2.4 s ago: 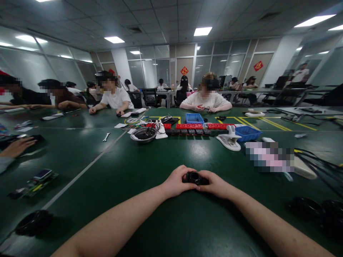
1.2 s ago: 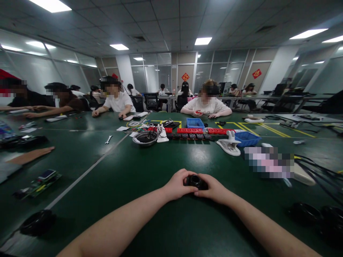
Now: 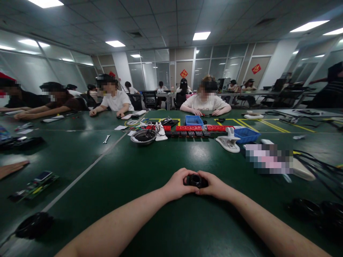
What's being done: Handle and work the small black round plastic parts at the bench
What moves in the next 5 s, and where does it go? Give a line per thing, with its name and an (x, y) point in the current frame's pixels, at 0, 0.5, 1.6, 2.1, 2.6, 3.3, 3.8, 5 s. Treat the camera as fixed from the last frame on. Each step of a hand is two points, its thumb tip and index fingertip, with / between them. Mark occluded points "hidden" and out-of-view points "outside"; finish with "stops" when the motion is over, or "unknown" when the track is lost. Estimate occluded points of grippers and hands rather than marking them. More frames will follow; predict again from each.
left hand: (200, 192)/(197, 177) (198, 190)/(194, 177) (199, 193)/(196, 178) (196, 186)/(191, 174) (196, 189)/(196, 175) (195, 189)/(196, 175) (198, 189)/(193, 175) (196, 189)/(196, 175)
right hand: (197, 192)/(196, 181) (190, 193)/(194, 181) (198, 192)/(197, 185) (192, 186)/(197, 182) (197, 190)/(193, 180) (197, 190)/(193, 182) (192, 189)/(199, 183) (197, 190)/(193, 182)

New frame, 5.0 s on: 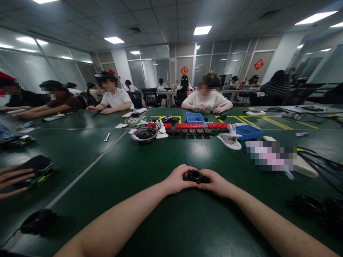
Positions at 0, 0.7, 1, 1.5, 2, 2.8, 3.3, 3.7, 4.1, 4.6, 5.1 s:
small black plastic inner barrel: (195, 175) (195, 176) (194, 173) (195, 177) (195, 176) (192, 179) (187, 173) (186, 172) (157, 186) (105, 200) (87, 207)
black plastic outer ring: (198, 178) (197, 178) (195, 176) (198, 179) (200, 179) (210, 166) (206, 174) (206, 175) (206, 177) stops
left hand: (197, 186)/(198, 172) (199, 188)/(195, 173) (199, 185)/(194, 171) (197, 188)/(197, 173) (197, 188)/(198, 173) (197, 189)/(197, 177) (192, 181)/(192, 168) (192, 182)/(191, 168) (158, 199)/(165, 177) (99, 216)/(116, 190) (78, 222)/(99, 196)
right hand: (198, 187)/(194, 179) (196, 188)/(202, 181) (193, 184)/(200, 179) (198, 191)/(194, 177) (198, 188)/(194, 169) (205, 167)/(205, 157) (203, 179)/(206, 170) (202, 182)/(200, 166) (202, 182)/(199, 168) stops

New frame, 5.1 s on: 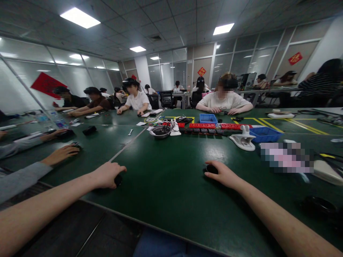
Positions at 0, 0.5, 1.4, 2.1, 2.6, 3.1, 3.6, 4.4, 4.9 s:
small black plastic inner barrel: (117, 180) (114, 180) (106, 182) stops
black plastic outer ring: (211, 170) (211, 170) (211, 170) (149, 174) (139, 176) (132, 182) (128, 176) (81, 173) (91, 180)
left hand: (114, 185)/(126, 172) (110, 187)/(123, 169) (220, 179)/(211, 167) (156, 176)/(151, 171) (146, 176)/(140, 174) (140, 182)/(136, 178) (135, 175)/(131, 174) (86, 173)/(83, 168) (95, 181)/(92, 171)
right hand: (206, 173)/(205, 163) (206, 173)/(205, 164) (214, 159)/(212, 156) (210, 164)/(209, 160) (209, 166)/(209, 161) (209, 167)/(209, 163) (209, 167)/(209, 164) stops

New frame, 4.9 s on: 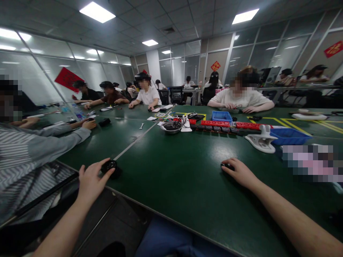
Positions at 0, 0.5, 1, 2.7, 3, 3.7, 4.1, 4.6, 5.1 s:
black round plastic assembly: outside outside outside outside outside (269, 180) (217, 157) stops
left hand: (112, 168)/(109, 159) (118, 172)/(115, 163) (119, 172)/(115, 160) (225, 169)/(220, 156) unknown

